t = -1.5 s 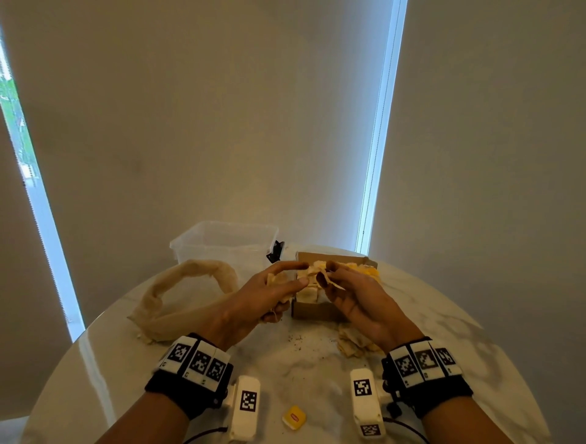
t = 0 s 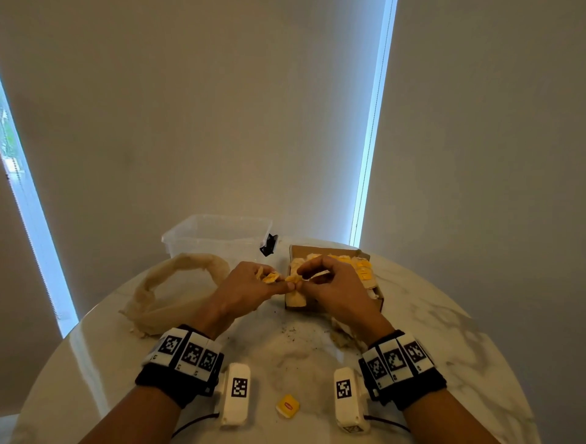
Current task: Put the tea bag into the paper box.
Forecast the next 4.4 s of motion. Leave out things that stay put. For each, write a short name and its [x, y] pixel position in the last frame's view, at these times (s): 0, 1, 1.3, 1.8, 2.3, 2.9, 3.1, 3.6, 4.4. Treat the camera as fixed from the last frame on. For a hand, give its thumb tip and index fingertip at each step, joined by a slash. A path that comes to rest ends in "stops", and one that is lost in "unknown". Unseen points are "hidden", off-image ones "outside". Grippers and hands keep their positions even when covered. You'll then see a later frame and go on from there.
bunch of tea bags: [268, 276] [265, 277] [264, 279] [266, 279] [266, 275] [268, 277] [272, 294] [262, 283] [259, 270]
tea bag with yellow tag: [295, 282] [336, 265] [336, 275] [335, 274] [335, 276] hidden hidden hidden hidden
left hand: [294, 281]/[282, 289] [289, 272]/[289, 284] [289, 275]/[288, 286] [289, 276]/[289, 286] [289, 266]/[294, 282] [261, 245]/[286, 278] [275, 250]/[290, 279] [278, 244]/[284, 266] [287, 264]/[285, 268]
right hand: [294, 280]/[299, 270] [343, 268]/[336, 260] [336, 280]/[330, 268] [334, 281]/[331, 267] [347, 262]/[336, 255] [269, 279]/[276, 268] [276, 285]/[281, 258] [300, 266]/[298, 260] [299, 280]/[298, 264]

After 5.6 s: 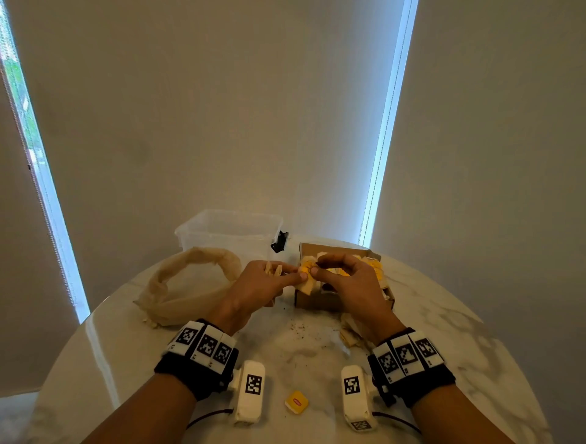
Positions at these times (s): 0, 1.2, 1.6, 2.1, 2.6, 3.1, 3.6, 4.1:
tea bag with yellow tag: [307, 276] [328, 262] stops
left hand: [304, 270]/[301, 268] [299, 268]/[298, 271] [295, 266]/[294, 269] [293, 265]/[293, 269] stops
right hand: [315, 267]/[319, 256] [339, 256]/[331, 248] [341, 257]/[326, 256] [334, 263]/[324, 261] [329, 279]/[323, 270] [330, 258]/[327, 252] [342, 262]/[333, 251] [339, 253]/[337, 240]

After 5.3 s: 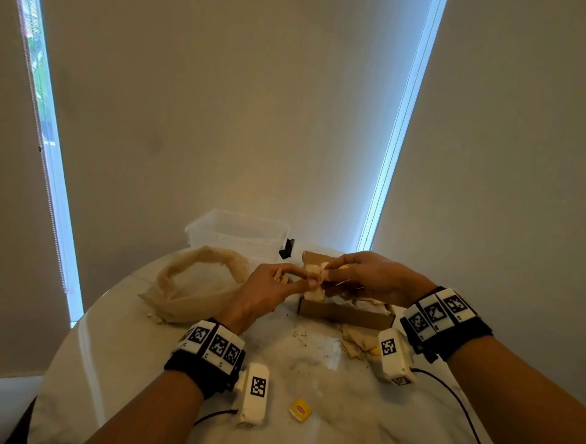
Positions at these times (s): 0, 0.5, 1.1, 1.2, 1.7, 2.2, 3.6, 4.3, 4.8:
yellow tea bag tag: [300, 410] [300, 410] [300, 410] [300, 410] [300, 410] [297, 404] [316, 293] hidden hidden
bunch of tea bags: [282, 276] [281, 277] [279, 276] [279, 276] [278, 272] [275, 269] [289, 291] [297, 294] [293, 300]
tea bag with yellow tag: [318, 276] [332, 273] [334, 282] stops
left hand: [313, 278]/[311, 271] [307, 274]/[305, 272] [304, 274]/[300, 274] [304, 274]/[301, 274] [300, 262]/[300, 275] [296, 256]/[300, 273] [293, 240]/[312, 282] [307, 254]/[309, 289] [315, 269]/[313, 274]
right hand: [325, 273]/[322, 274] [337, 266]/[336, 260] [333, 291]/[330, 281] [332, 291]/[330, 281] [318, 304]/[313, 295] [303, 404]/[288, 391] [305, 273]/[304, 262] [319, 274]/[317, 269] [328, 267]/[325, 267]

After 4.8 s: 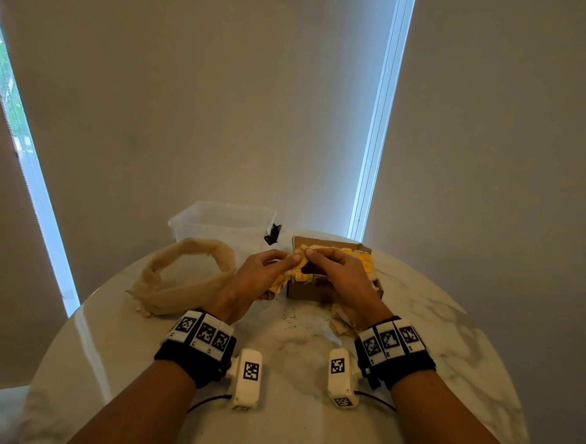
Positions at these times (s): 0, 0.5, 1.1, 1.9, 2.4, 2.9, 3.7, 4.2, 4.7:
tea bag with yellow tag: [299, 260] [301, 267] [302, 267] [335, 252] [369, 270] [370, 267] [369, 273] stops
left hand: [297, 251]/[297, 256] [294, 255]/[292, 258] [295, 256]/[292, 258] [285, 247]/[291, 258] [285, 248]/[291, 261] [285, 249]/[291, 261] [281, 241]/[290, 259] [278, 238]/[286, 263] [289, 250]/[292, 266]
right hand: [310, 248]/[308, 249] [307, 260]/[311, 246] [306, 261]/[309, 250] [343, 246]/[341, 237] [373, 274]/[368, 260] [373, 269]/[369, 257] [370, 256]/[368, 244] [278, 269]/[282, 256] [289, 268]/[293, 256]

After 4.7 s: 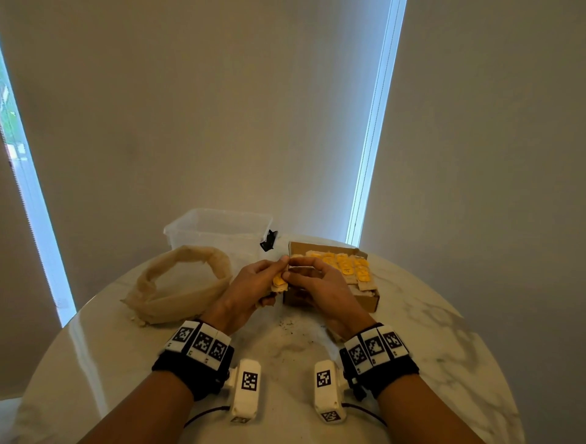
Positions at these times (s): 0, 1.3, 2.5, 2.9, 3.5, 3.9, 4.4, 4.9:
bunch of tea bags: [278, 283] [270, 293] hidden hidden hidden hidden hidden hidden
tea bag with yellow tag: hidden [277, 274] [291, 272] [288, 269] [296, 270] [296, 270] [316, 252] [350, 268]
left hand: [285, 256]/[288, 272] [278, 253]/[287, 281] [288, 260]/[286, 262] [283, 258]/[282, 259] [285, 258]/[285, 259] [292, 265]/[289, 263] [283, 258]/[284, 258] [282, 261]/[282, 262]
right hand: [285, 275]/[289, 262] [280, 281]/[280, 273] [297, 269]/[299, 261] [299, 264]/[296, 256] [299, 263]/[299, 259] [300, 266]/[305, 255] [322, 252]/[319, 242] [352, 277]/[347, 264]

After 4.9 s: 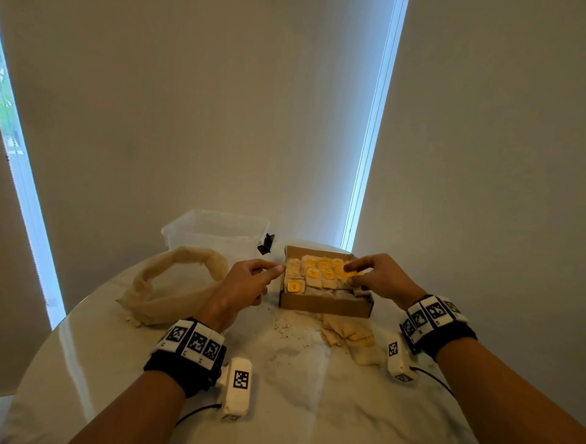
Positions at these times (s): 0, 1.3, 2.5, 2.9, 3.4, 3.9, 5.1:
tea bag with yellow tag: hidden [270, 285] [286, 281] [298, 285] [291, 281] [290, 276] [330, 277]
left hand: [280, 265]/[280, 265] [261, 239]/[284, 263] [286, 260]/[293, 253] [296, 279]/[293, 271] [289, 274]/[289, 271] [286, 271]/[285, 268] [276, 263]/[277, 267]
right hand: [347, 282]/[343, 270] [282, 286]/[282, 271] [296, 279]/[296, 274] [307, 267]/[304, 268] [300, 271]/[306, 263] [297, 276]/[296, 267] [328, 287]/[326, 276]

